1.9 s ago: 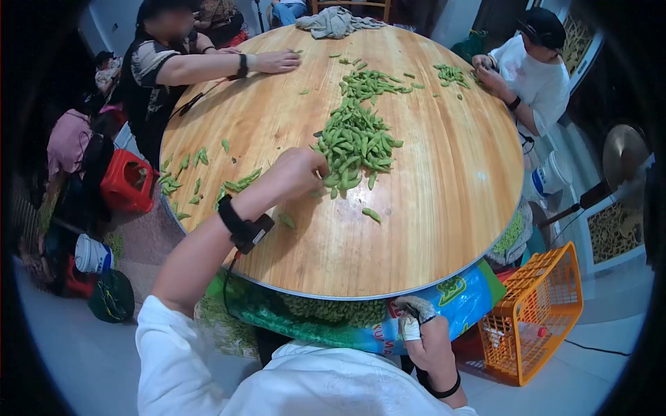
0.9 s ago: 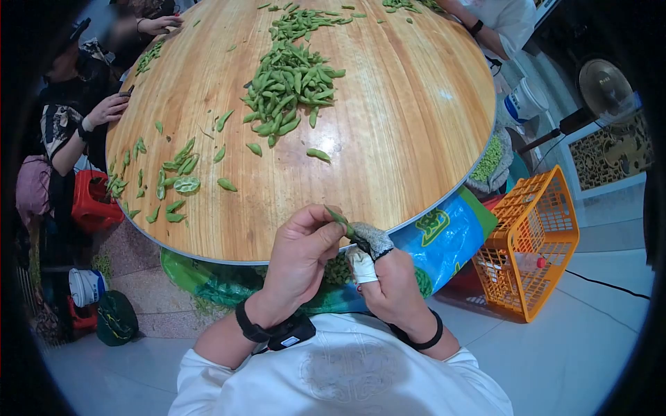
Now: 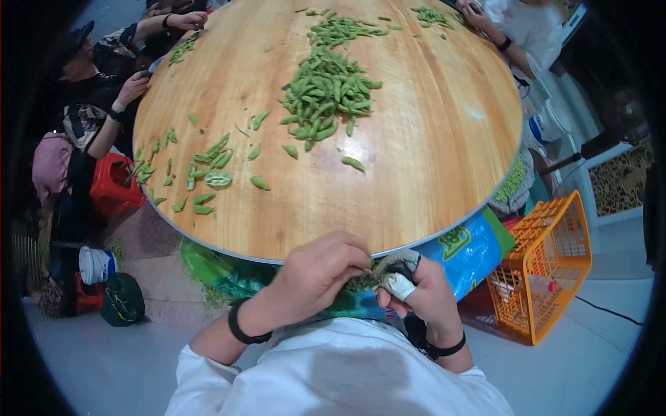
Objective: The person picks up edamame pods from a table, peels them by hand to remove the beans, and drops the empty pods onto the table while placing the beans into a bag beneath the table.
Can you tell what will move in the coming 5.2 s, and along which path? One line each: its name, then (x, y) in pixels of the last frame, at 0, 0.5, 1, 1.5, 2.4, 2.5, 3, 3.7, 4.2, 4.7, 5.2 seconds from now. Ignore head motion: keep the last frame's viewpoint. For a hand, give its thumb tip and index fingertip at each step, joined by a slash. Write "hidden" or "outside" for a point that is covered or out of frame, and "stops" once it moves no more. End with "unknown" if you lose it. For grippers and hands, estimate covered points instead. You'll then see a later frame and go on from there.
green edamame pod: (366, 277) (290, 228) (230, 185) stops
green edamame pod: (290, 151) (291, 152) (368, 249) (371, 247) (376, 264) (377, 270) (256, 180) (236, 179) (225, 179) stops
green edamame pod: hidden hidden hidden hidden hidden hidden hidden (290, 134) (364, 244) (363, 239) (366, 245)
left hand: (358, 273)/(361, 266) (289, 150)/(294, 138) (365, 251)/(366, 241) (364, 250)/(364, 239) (366, 265)/(364, 261) (365, 273)/(362, 267) (268, 226)/(286, 216) (268, 139)/(266, 134) (360, 249)/(363, 235) (357, 238)/(365, 226) (357, 245)/(362, 238)
right hand: (386, 279)/(379, 276) (380, 287)/(384, 273) (377, 268)/(376, 251) (376, 280)/(371, 261) (381, 279)/(377, 266) (388, 275)/(379, 275) (374, 294)/(374, 283) (379, 286)/(376, 266) (374, 270)/(371, 251) (376, 281)/(368, 253) (375, 273)/(370, 254)

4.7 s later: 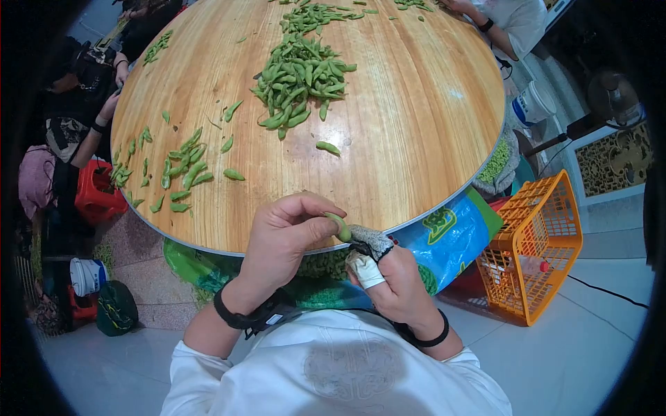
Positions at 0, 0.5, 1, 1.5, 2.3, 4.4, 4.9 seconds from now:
green edamame pod: (339, 226) (341, 231) (344, 230) (357, 232) (367, 259) hidden (199, 197)
green edamame pod: hidden hidden hidden hidden hidden (276, 137) (293, 161)
left hand: (333, 224)/(340, 212) (334, 232)/(338, 224) (358, 241)/(350, 220) (348, 244)/(354, 226) (355, 263)/(360, 253) (259, 137)/(256, 127) (272, 167)/(275, 159)
right hand: (357, 269)/(346, 240) (354, 261)/(348, 241) (358, 260)/(359, 235) (370, 250)/(360, 245) (373, 254)/(371, 259) unknown

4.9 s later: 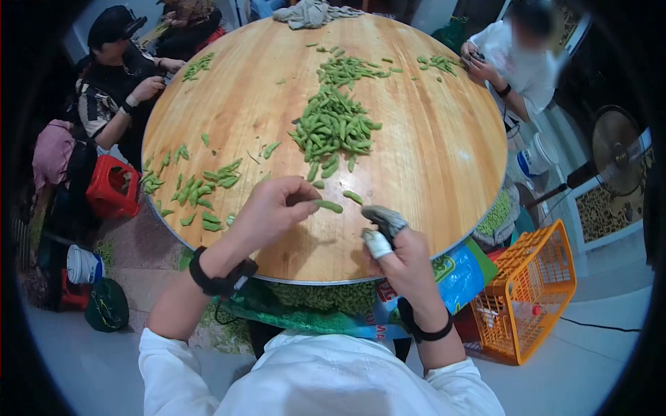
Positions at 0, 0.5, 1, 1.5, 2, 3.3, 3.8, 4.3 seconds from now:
green edamame pod: (328, 205) (329, 245) (332, 255) (336, 260) (344, 261) (361, 289) (368, 277) (367, 276)
left hand: (310, 208)/(313, 201) (327, 248)/(330, 235) (333, 257)/(332, 248) (338, 264)/(338, 254) (356, 269)/(351, 255) (358, 279)/(362, 278) (367, 281)/(368, 271) (354, 266)/(361, 259)
right hand: (371, 234)/(365, 227) (351, 274)/(340, 265) (352, 284)/(345, 270) (357, 288)/(349, 271) (359, 287)/(359, 274) (377, 296)/(366, 298) (381, 288)/(376, 285) (377, 290)/(375, 281)

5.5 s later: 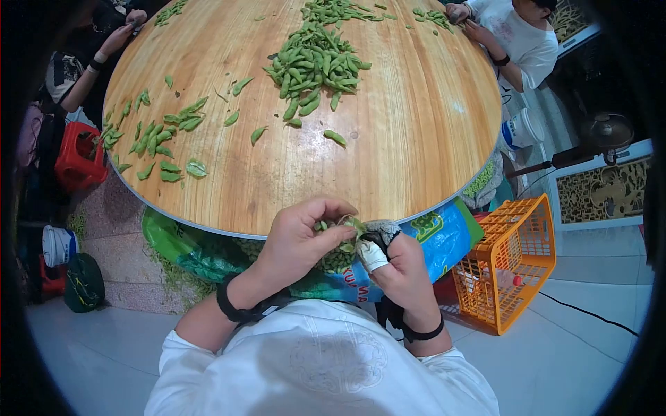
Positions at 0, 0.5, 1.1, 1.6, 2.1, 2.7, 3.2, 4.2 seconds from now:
green edamame pod: (352, 228) (358, 273) (339, 244) hidden hidden hidden hidden hidden
green edamame pod: (258, 134) (258, 134) (258, 134) (260, 131) (330, 200) (338, 213) (349, 241) hidden
green edamame pod: (334, 137) (334, 137) (334, 137) (334, 137) (334, 137) (334, 137) (334, 137) (347, 142)
left hand: (352, 232)/(343, 219) (353, 260)/(349, 251) (335, 252)/(331, 234) (260, 133)/(249, 123) (318, 190)/(318, 186) (330, 211)/(327, 207) (334, 248)/(340, 242) (346, 147)/(343, 134)
right hand: (362, 248)/(362, 239) (363, 242)/(358, 245) (353, 248)/(350, 239) (344, 243)/(332, 228) (342, 224)/(336, 212) (346, 231)/(337, 223) (355, 241)/(348, 248) (380, 236)/(366, 219)

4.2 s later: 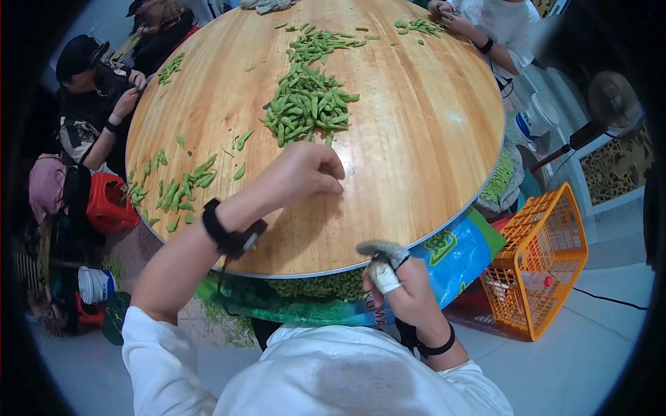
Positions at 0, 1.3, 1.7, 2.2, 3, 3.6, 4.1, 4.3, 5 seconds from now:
green edamame pod: (339, 182) (340, 251) (340, 252) (338, 245) (352, 259) (362, 279) (351, 281) (316, 268) (214, 220)
left hand: (338, 187)/(333, 176) (332, 235)/(328, 236) (332, 237)/(326, 241) (340, 246)/(336, 246) (340, 261)/(345, 247) (345, 272)/(351, 268) (329, 292)/(330, 277) (223, 245)/(224, 231) (242, 238)/(253, 222)
right hand: (376, 268)/(362, 253) (349, 274)/(346, 268) (348, 276)/(345, 268) (346, 272)/(344, 264) (355, 258)/(357, 253) (366, 265)/(365, 271) (351, 285)/(348, 277) (350, 277)/(346, 271) (379, 262)/(373, 256)

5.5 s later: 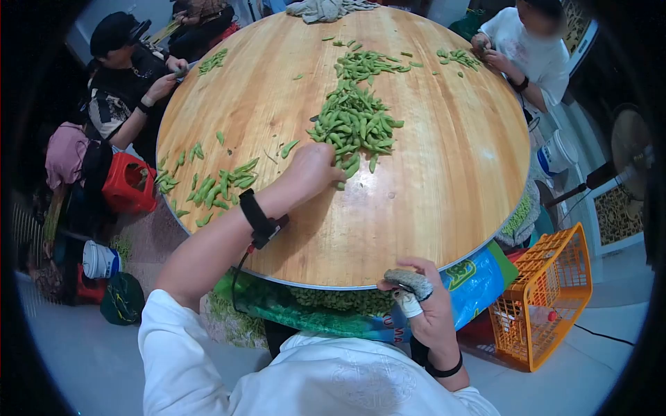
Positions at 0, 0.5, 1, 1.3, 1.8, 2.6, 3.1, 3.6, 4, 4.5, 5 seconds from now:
green edamame pod: (340, 184) (361, 222) (379, 251) (376, 252) (379, 259) (392, 271) (389, 291) (394, 302) (400, 295) hidden hidden
left hand: (340, 173)/(328, 165) (364, 233)/(361, 221) (374, 248)/(374, 244) (371, 247)/(373, 245) (378, 260)/(375, 250) (387, 275)/(392, 263) (384, 296)/(384, 275) (390, 300)/(396, 287) (393, 298)/(395, 288) (264, 248)/(270, 231) (365, 178)/(359, 176)
right hand: (402, 292)/(393, 277) (390, 267)/(382, 253) (387, 274)/(385, 262) (386, 282)/(381, 269) (392, 284)/(387, 268) (406, 279)/(395, 275) (396, 288)/(398, 288) (406, 285)/(405, 292) (414, 293)/(416, 287) (414, 295)/(413, 288) (408, 295)/(402, 284)

